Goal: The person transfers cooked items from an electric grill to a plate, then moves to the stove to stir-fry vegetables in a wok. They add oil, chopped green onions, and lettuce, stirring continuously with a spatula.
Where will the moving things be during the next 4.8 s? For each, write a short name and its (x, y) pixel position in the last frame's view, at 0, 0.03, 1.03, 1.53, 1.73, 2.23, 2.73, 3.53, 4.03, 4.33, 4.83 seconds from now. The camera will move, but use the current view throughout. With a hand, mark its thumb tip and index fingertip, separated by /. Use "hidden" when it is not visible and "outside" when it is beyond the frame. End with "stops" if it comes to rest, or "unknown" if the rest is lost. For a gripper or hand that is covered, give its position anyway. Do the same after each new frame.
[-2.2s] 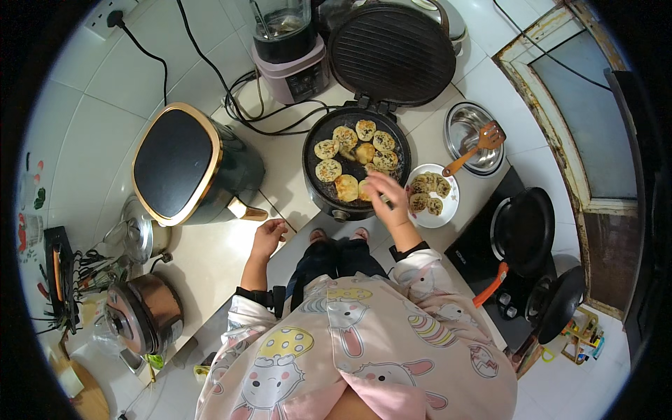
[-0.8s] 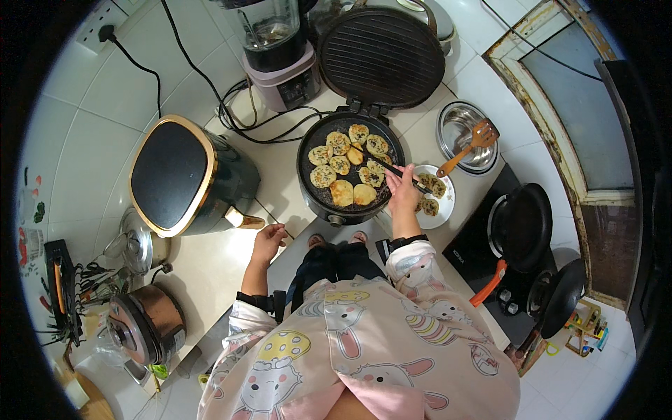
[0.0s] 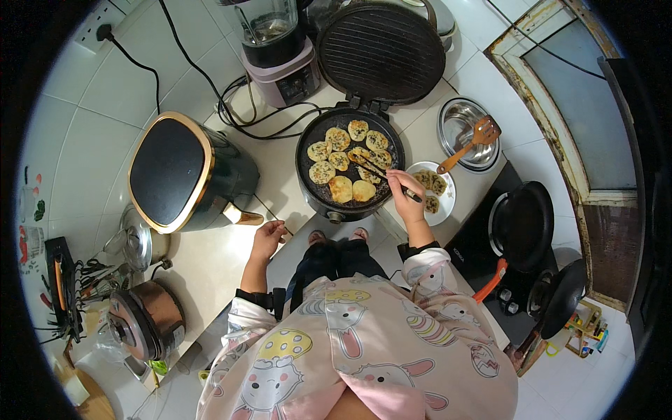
black chopsticks: (386, 176) (385, 177) (401, 176) (386, 172) (374, 173) (384, 184) (380, 184) (381, 192) (416, 201) (419, 199) (404, 189)
right hand: (391, 178)/(389, 176) (390, 179)/(389, 176) (404, 159)/(398, 170) (395, 153)/(390, 163) (385, 153)/(380, 166) (396, 166)/(392, 176) (397, 172)/(389, 179) (398, 179)/(385, 186) (432, 190)/(419, 197) (434, 187)/(422, 195) (424, 173)/(415, 181)

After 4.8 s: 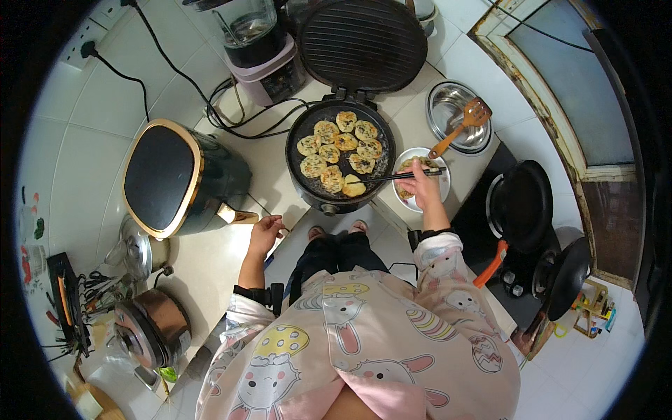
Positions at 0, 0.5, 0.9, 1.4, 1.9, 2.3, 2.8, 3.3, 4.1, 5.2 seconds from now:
black chopsticks: (397, 176) (370, 220) (364, 196) (388, 201) (386, 203) (365, 196) (367, 160) (447, 186) (400, 187) (417, 27)
small round vegetable patty: (353, 186) (344, 169) (345, 174) stops
left hand: (280, 220)/(281, 218) (281, 220)/(283, 218) (282, 221)/(284, 218) (277, 225)/(280, 222) (280, 221)/(282, 218) (279, 221)/(281, 218) (277, 223)/(278, 220) (285, 211)/(287, 208) (279, 218)/(280, 216) (265, 235)/(267, 232)
right hand: (415, 159)/(407, 168) (357, 216)/(362, 209) (359, 196)/(360, 193) (396, 188)/(386, 193) (382, 191)/(376, 193) (359, 192)/(361, 190) (357, 151)/(359, 152) (465, 181)/(449, 184) (427, 168)/(414, 164) outside/(407, 3)

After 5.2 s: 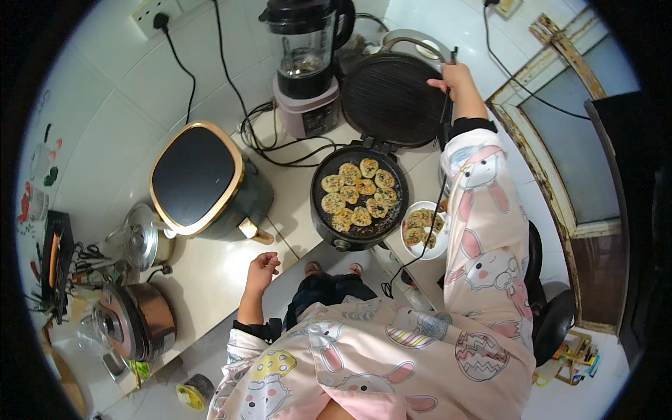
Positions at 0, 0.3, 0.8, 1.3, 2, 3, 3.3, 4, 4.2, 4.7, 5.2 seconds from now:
black chopsticks: (447, 94) (462, 96) (448, 251) (436, 242) (437, 241) (429, 233) stops
left hand: (275, 258)/(276, 255) (274, 265)/(275, 262) (306, 241)/(307, 238) (312, 248)/(313, 243) (296, 255)/(295, 254) (344, 358)/(330, 330) (363, 365)/(365, 335) (406, 382)/(418, 362) (430, 381)/(436, 364) (454, 380)/(459, 368) (451, 379)/(451, 371)
right hand: (440, 63)/(440, 69) (458, 63)/(457, 66) (442, 252)/(447, 250) (400, 257)/(427, 243) (416, 247)/(424, 251) (406, 348)/(404, 335) (429, 373)/(436, 363) outside/(434, 417) (453, 417)/(458, 413) (483, 397)/(485, 395) unknown

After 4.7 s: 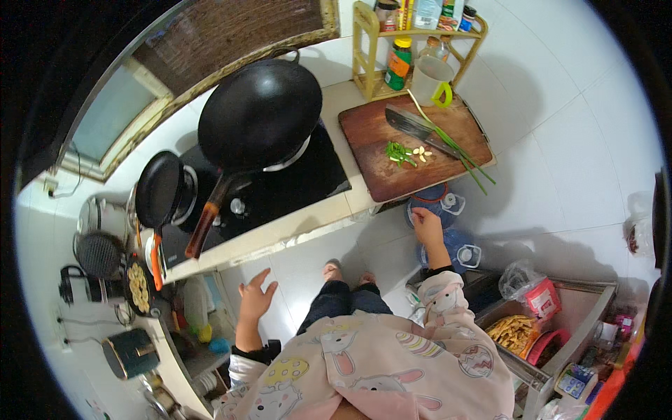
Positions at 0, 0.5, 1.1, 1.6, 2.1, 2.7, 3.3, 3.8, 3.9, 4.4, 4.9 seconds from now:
silver stove knob: (238, 207) (238, 207) (238, 207) (238, 207) (238, 207) (238, 207) (249, 202) (252, 196) stops
left hand: (277, 285)/(269, 271) (319, 269)/(316, 262) (339, 264)/(333, 260) (342, 263)/(335, 261) (342, 266)/(336, 263) (325, 269)/(321, 261) (233, 283)/(226, 272) (209, 256)/(189, 238) (216, 249)/(196, 232) (190, 238)/(180, 226) (190, 241)/(161, 223)

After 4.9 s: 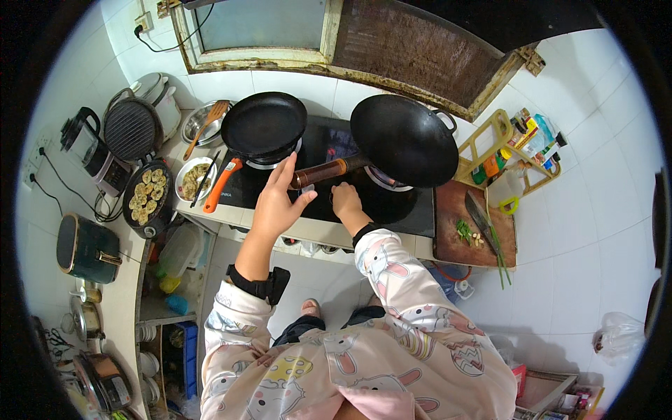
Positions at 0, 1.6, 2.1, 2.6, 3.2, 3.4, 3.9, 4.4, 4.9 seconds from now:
left hand: (310, 193)/(294, 155) (194, 240)/(174, 220) (201, 245)/(183, 224) (226, 244)/(209, 219) (238, 290)/(220, 259) (228, 337)/(209, 313) (177, 406)/(163, 396) outside (112, 410)/(118, 408)

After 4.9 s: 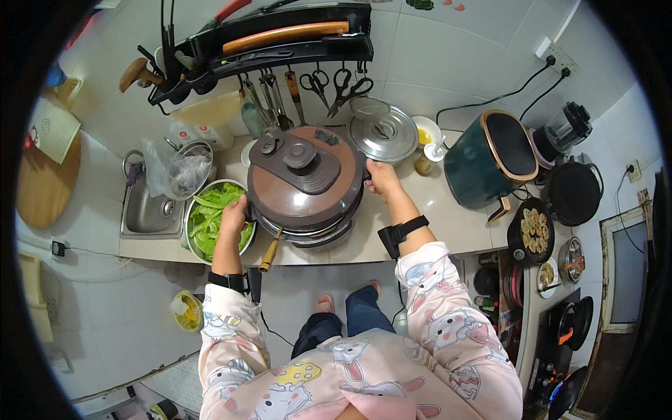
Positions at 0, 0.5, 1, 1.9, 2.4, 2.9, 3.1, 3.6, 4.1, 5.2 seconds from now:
brown electric pressure cooker: (306, 185) (304, 191) (322, 200) (312, 200) (317, 201) (312, 204) (306, 205) (305, 204) (309, 200) (316, 196)
metal spatula with wooden handle: (295, 99) (295, 99) (295, 99) (295, 99) (294, 106) (315, 109) (316, 110) (335, 122) (341, 113) (472, 260)
left hand: (243, 196)/(249, 203) (244, 206)/(249, 213) (260, 211)/(264, 212) (247, 211)/(249, 208) (255, 218)/(254, 211) (246, 221)/(246, 216) (241, 218)/(242, 213) (239, 213)/(239, 208) (244, 213)/(244, 208) (249, 237)/(244, 217)
right hand: (365, 163)/(362, 169) (363, 171)/(363, 180) (382, 181)/(381, 190) (358, 137)/(357, 126) (290, 100)/(305, 93) (303, 101)/(311, 95) (304, 103)/(311, 95) (305, 98)/(316, 96) (298, 89)/(312, 96) (470, 281)/(467, 266)

